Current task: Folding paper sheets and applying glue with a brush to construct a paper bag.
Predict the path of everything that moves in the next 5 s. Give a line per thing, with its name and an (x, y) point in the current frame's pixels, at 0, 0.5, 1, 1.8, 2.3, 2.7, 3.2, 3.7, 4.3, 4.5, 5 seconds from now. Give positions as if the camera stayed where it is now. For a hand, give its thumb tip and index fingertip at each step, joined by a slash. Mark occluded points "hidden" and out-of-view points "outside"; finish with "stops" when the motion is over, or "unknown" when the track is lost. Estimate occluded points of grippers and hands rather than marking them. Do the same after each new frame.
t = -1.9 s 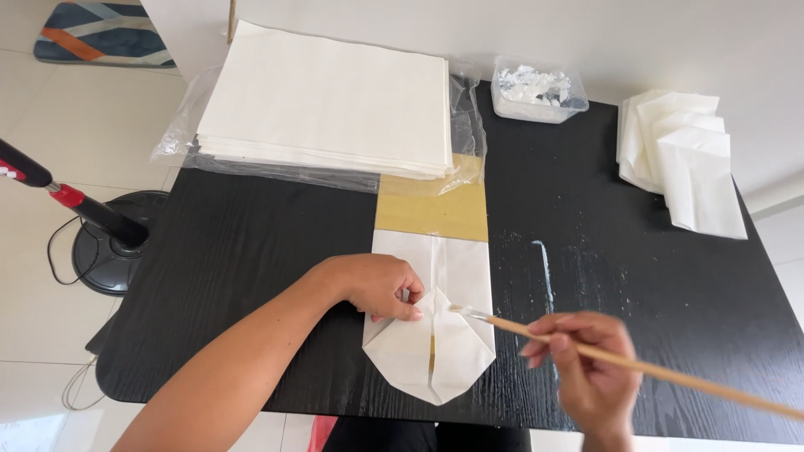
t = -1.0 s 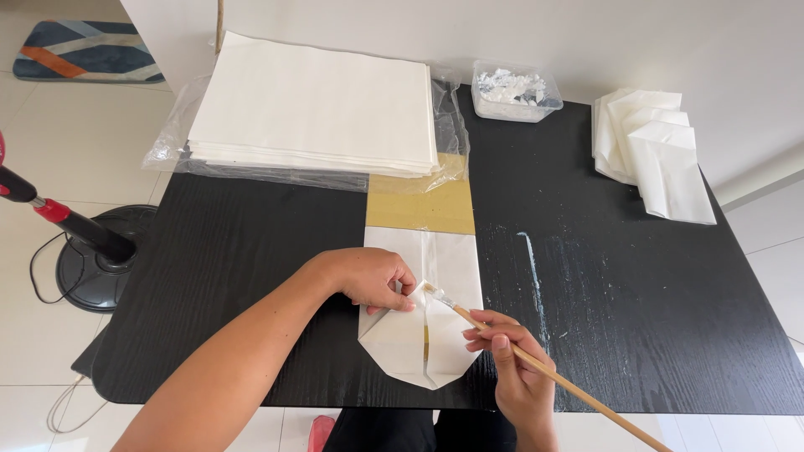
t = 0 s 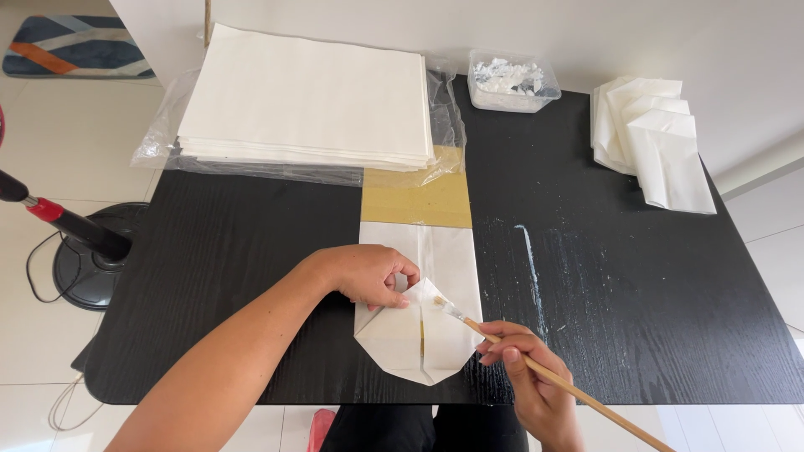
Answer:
wooden glue brush: (555, 378) (541, 380) (470, 379) (502, 371) (524, 371) (507, 372) (456, 374) (474, 373) (452, 377) (441, 375) (485, 376)
left hand: (405, 305)/(406, 302) (402, 304)/(407, 302) (428, 289)/(380, 289) (434, 265)/(385, 292) (434, 271)/(380, 277) (434, 271)/(380, 274) (436, 267)/(382, 275) (434, 262)/(381, 270) (435, 262)/(396, 293) (438, 264)/(388, 280) (435, 257)/(393, 293)
right hand: (509, 350)/(488, 353) (527, 372)/(518, 365) (454, 368)/(447, 359) (466, 349)/(461, 339) (495, 352)/(495, 338) (498, 362)/(505, 349) (441, 363)/(442, 348) (464, 363)/(467, 352) (438, 364)/(440, 353) (426, 363)/(426, 351) (474, 367)/(478, 356)

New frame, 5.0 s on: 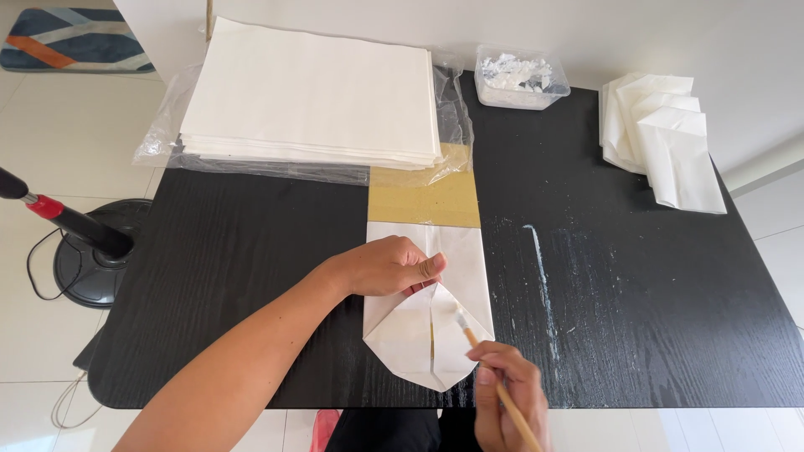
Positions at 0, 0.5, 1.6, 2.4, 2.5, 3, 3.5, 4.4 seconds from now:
wooden glue brush: (498, 382) (449, 381) (486, 371) (481, 369) (473, 368) (480, 366) (473, 370) (453, 381)
left hand: (447, 260)/(402, 296) (444, 255)/(442, 290) (429, 224)/(441, 279) (418, 208)/(442, 273) (418, 209)/(442, 271) (411, 201)/(444, 268) (410, 202)/(445, 270) (414, 208)/(445, 275)
right hand: (486, 372)/(490, 361) (435, 369)/(435, 355) (479, 365)/(478, 360) (475, 359)/(472, 353) (464, 357)/(461, 350) (476, 364)/(474, 358) (466, 365)/(461, 359) (442, 372)/(430, 368)

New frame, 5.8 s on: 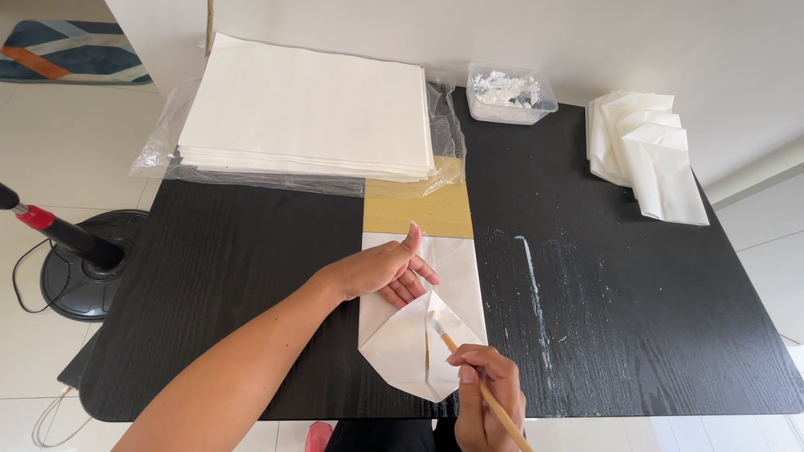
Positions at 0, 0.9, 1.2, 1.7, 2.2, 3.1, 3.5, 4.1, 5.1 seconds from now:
wooden glue brush: (481, 384) (485, 383) (455, 383) (471, 379) (474, 378) (445, 391) (496, 384) (454, 384) (498, 385)
right hand: (471, 367)/(466, 361) (476, 370)/(473, 364) (446, 369)/(440, 363) (463, 369)/(459, 362) (466, 367)/(464, 359) (436, 382)/(426, 377) (494, 376)/(486, 371) (452, 375)/(446, 373) (494, 380)/(490, 372)

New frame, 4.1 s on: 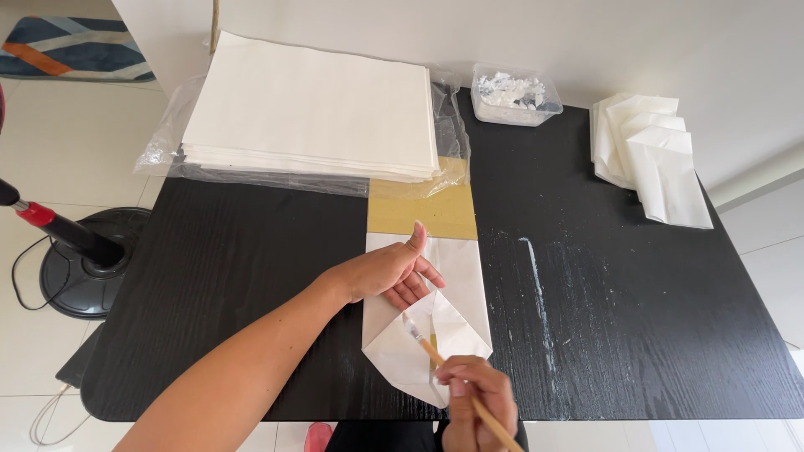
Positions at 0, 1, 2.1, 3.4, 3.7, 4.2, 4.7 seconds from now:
wooden glue brush: (461, 387) (504, 388) (465, 385) (482, 375) (480, 375) (476, 378) (471, 377)
right hand: (458, 377)/(453, 375) (501, 382)/(496, 374) (463, 374)/(459, 367) (487, 371)/(483, 369) (481, 367)/(480, 363) (473, 373)/(467, 374) (470, 371)/(464, 372)

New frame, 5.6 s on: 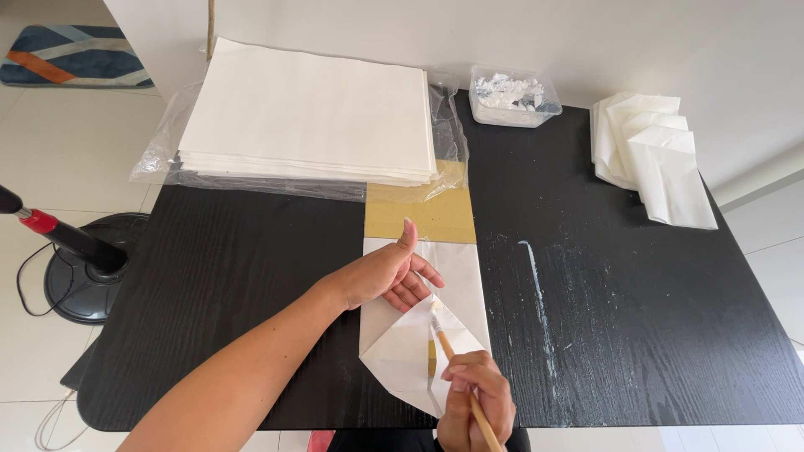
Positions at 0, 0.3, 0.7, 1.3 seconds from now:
right hand: (464, 374)/(456, 375) (481, 390)/(475, 393) (461, 381)/(452, 383) (474, 380)/(463, 384)

